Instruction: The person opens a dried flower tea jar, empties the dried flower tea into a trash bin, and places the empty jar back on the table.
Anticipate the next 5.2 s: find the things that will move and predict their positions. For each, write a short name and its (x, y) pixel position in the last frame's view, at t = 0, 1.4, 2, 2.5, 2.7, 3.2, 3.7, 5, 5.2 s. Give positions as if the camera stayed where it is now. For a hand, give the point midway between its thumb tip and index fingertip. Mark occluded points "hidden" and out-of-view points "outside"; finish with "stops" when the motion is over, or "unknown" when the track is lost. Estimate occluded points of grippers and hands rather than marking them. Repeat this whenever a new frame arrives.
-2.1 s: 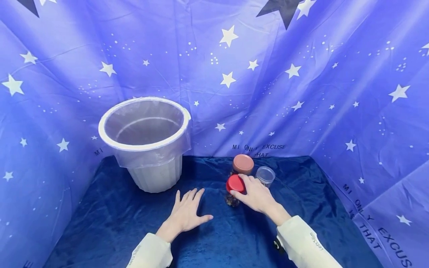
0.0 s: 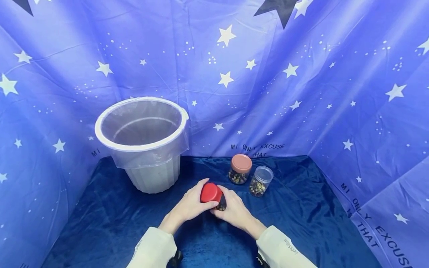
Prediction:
clear plastic tea jar: (218, 200) (225, 200) (221, 208) (220, 202) (220, 202) (223, 201) (225, 205) stops
red jar lid: (211, 193) (215, 194) (212, 201) (211, 195) (211, 194) (214, 194) (214, 202) stops
left hand: (218, 190) (227, 194) (221, 199) (217, 191) (216, 191) (223, 190) (224, 201) (221, 195) (219, 194)
right hand: (219, 199) (225, 207) (221, 214) (222, 207) stops

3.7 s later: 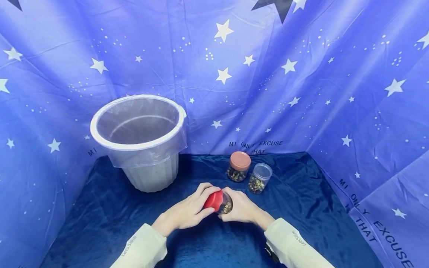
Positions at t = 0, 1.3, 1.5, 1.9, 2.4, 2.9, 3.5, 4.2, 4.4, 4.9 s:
left hand: (223, 200) (220, 193) (218, 193) (223, 193) (219, 204) (221, 206) (220, 201) (219, 206) stops

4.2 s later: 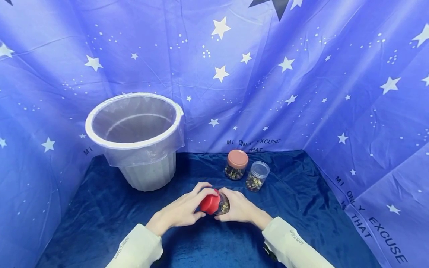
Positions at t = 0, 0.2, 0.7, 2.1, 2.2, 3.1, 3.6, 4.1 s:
left hand: (217, 205) (218, 206) (219, 205) (219, 207) (219, 207) (219, 204) (217, 199) (213, 193)

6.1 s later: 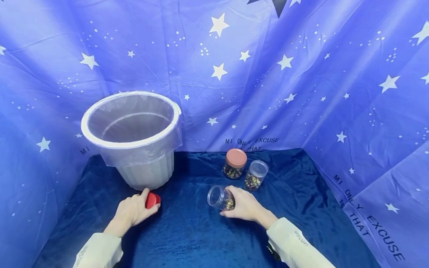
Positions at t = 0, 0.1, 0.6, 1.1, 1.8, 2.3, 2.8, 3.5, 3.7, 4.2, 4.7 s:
clear plastic tea jar: (221, 199) (221, 200) (221, 200) (220, 196) (222, 179) (225, 173) (227, 170) (226, 165) stops
dried flower tea: (229, 203) (229, 204) (229, 205) (227, 201) (228, 186) (231, 179) (232, 176) (232, 171) stops
left hand: (158, 200) (157, 201) (163, 201) (164, 203) (163, 203) (151, 199) (120, 182) unknown
right hand: (227, 204) (227, 204) (227, 205) (225, 201) (226, 186) (230, 180) (232, 177) (231, 171) stops

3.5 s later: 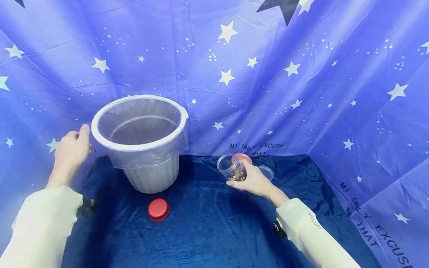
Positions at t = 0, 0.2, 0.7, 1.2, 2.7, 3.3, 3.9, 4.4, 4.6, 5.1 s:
clear plastic tea jar: (232, 169) (231, 168) (230, 170) (230, 169) (215, 123) (193, 113) (177, 115) (175, 118) (174, 119) (171, 119)
dried flower tea: (238, 175) (238, 175) (237, 176) (236, 175) (225, 130) (205, 118) (191, 118) (182, 122) (180, 123) (176, 124)
right hand: (237, 175) (236, 174) (235, 177) (234, 175) (226, 129) (207, 115) (193, 113) (192, 114) (192, 113) (191, 111)

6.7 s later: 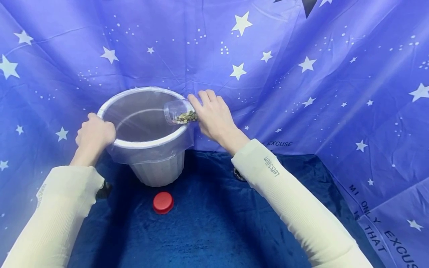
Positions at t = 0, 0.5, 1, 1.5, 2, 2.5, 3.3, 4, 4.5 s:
clear plastic tea jar: (182, 112) (180, 113) (177, 116) (177, 114) (181, 112) (181, 110) (176, 108) (175, 113) (171, 116)
dried flower tea: (187, 117) (184, 118) (180, 120) (178, 121) (178, 120) (174, 117) (170, 116) (179, 119) hidden
right hand: (202, 107) (197, 105) (192, 101) (195, 103) (201, 105) (200, 110) (193, 105) (192, 102) (185, 103)

